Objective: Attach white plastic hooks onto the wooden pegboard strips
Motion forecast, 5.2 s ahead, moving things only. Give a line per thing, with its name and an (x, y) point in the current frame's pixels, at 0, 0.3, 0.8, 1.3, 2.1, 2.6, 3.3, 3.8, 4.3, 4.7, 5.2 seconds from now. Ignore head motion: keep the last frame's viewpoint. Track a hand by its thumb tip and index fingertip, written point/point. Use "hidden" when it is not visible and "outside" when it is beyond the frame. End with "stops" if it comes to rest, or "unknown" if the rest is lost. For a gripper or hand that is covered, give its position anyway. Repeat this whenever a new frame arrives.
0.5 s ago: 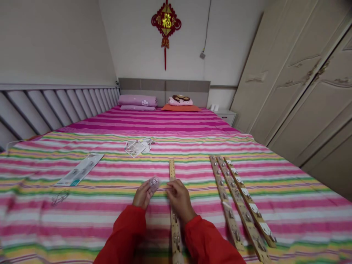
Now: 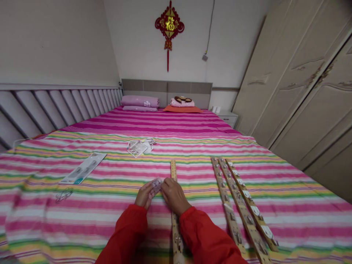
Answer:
clear plastic adhesive hook: (157, 183) (158, 184) (176, 179) (179, 179) (175, 172) (174, 172) stops
left hand: (157, 183)/(156, 180) (156, 184)/(157, 180) (155, 187)/(153, 178) (168, 179)/(166, 175) (175, 171)/(172, 173) (174, 172)/(172, 173) (173, 172)/(172, 173) (173, 174)/(171, 173) (173, 175)/(173, 170) (174, 175)/(175, 171) (172, 176)/(171, 171)
right hand: (163, 188)/(161, 191) (164, 185)/(162, 188) (180, 178)/(182, 181) (182, 181)/(185, 182) (179, 171)/(179, 171) (178, 173)/(176, 171) (177, 175)/(176, 172) (177, 175)/(175, 173) (177, 175)/(174, 170) (175, 173)/(172, 171) (180, 175)/(178, 171)

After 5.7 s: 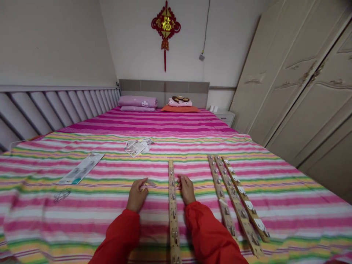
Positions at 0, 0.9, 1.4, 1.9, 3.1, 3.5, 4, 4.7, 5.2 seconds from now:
clear plastic adhesive hook: (149, 183) (162, 181) (169, 181) (172, 166) stops
left hand: (147, 186)/(148, 178) (163, 180)/(162, 178) (170, 179)/(168, 179) (171, 165)/(168, 166) (169, 164)/(168, 164) (170, 165)/(169, 161) (171, 165)/(173, 162) (170, 167)/(170, 163) (164, 180)/(166, 173)
right hand: (181, 175)/(178, 176) (177, 176)/(176, 174) (171, 177)/(172, 171) (174, 166)/(174, 166) (174, 165)/(171, 162) (173, 165)/(171, 160) (172, 165)/(168, 162) (171, 165)/(170, 164) (182, 187)/(180, 183)

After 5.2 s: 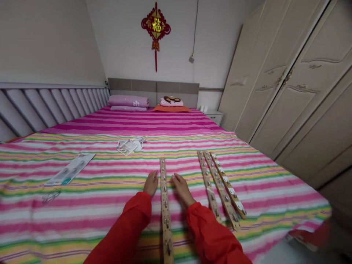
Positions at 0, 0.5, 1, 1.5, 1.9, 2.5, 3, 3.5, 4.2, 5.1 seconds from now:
wooden pegboard strip: (164, 198) (164, 198) (164, 196) (171, 190) (194, 183) (199, 183) stops
left hand: (156, 177)/(159, 170) (155, 180)/(159, 176) (155, 180)/(158, 177) (155, 181)/(158, 178) (155, 180)/(157, 178) (154, 185)/(157, 182) (156, 244)/(153, 205) (157, 209)/(130, 181) (157, 224)/(140, 196) (168, 246)/(169, 246)
right hand: (173, 180)/(172, 177) outside/(169, 259) outside (188, 256)/(181, 250) (203, 230)/(201, 226) (210, 230)/(206, 226) (212, 260)/(217, 209) (192, 208)/(207, 177) (188, 230)/(191, 198) (213, 226)/(209, 228)

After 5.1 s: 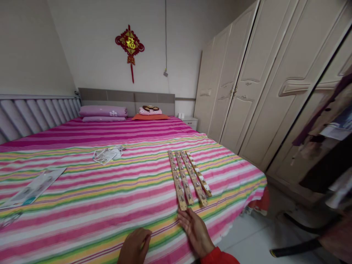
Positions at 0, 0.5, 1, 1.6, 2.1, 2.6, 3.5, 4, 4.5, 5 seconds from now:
wooden pegboard strip: (177, 177) (176, 176) (176, 177) (144, 165) (124, 168) (121, 169) hidden hidden (137, 178) (137, 179)
right hand: (186, 206)/(184, 210) (182, 199)/(179, 202) (184, 192)/(173, 196) (152, 184)/(144, 193) (137, 182)/(136, 195) (135, 186)/(136, 196) unknown

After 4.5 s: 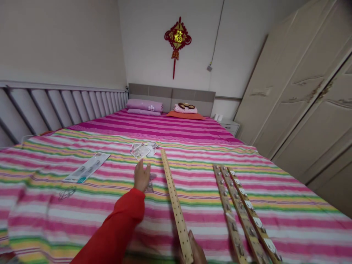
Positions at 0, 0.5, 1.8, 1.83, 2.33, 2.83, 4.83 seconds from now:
wooden pegboard strip: (227, 205) (227, 205) (210, 200) (208, 197) (171, 172) (162, 179) (173, 208)
left hand: (152, 167)/(150, 162) (172, 199)/(171, 186) (174, 198)/(173, 192) (174, 199)/(174, 193) (168, 190)/(168, 186) (149, 174)/(153, 179) (146, 163)/(148, 166)
right hand: (188, 227)/(178, 249) (185, 243)/(175, 249) (218, 236)/(214, 239) (215, 233)/(211, 235) (170, 206)/(167, 201) (165, 205)/(165, 208) (191, 263)/(181, 255)

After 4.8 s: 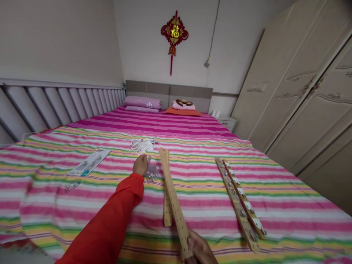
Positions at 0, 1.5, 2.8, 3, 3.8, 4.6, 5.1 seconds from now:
wooden pegboard strip: (172, 195) (175, 184) (172, 182) stops
wooden pegboard strip: (234, 198) (234, 197) (165, 171) (166, 171) (165, 175) (168, 186) hidden
left hand: (146, 157)/(148, 160) (175, 191)/(173, 179) (163, 175)/(165, 181) unknown
right hand: (188, 238)/(179, 233) (258, 238)/(247, 235) (168, 195)/(167, 195) (169, 192)/(168, 194) (169, 207)/(166, 202) (176, 229)/(170, 216) unknown

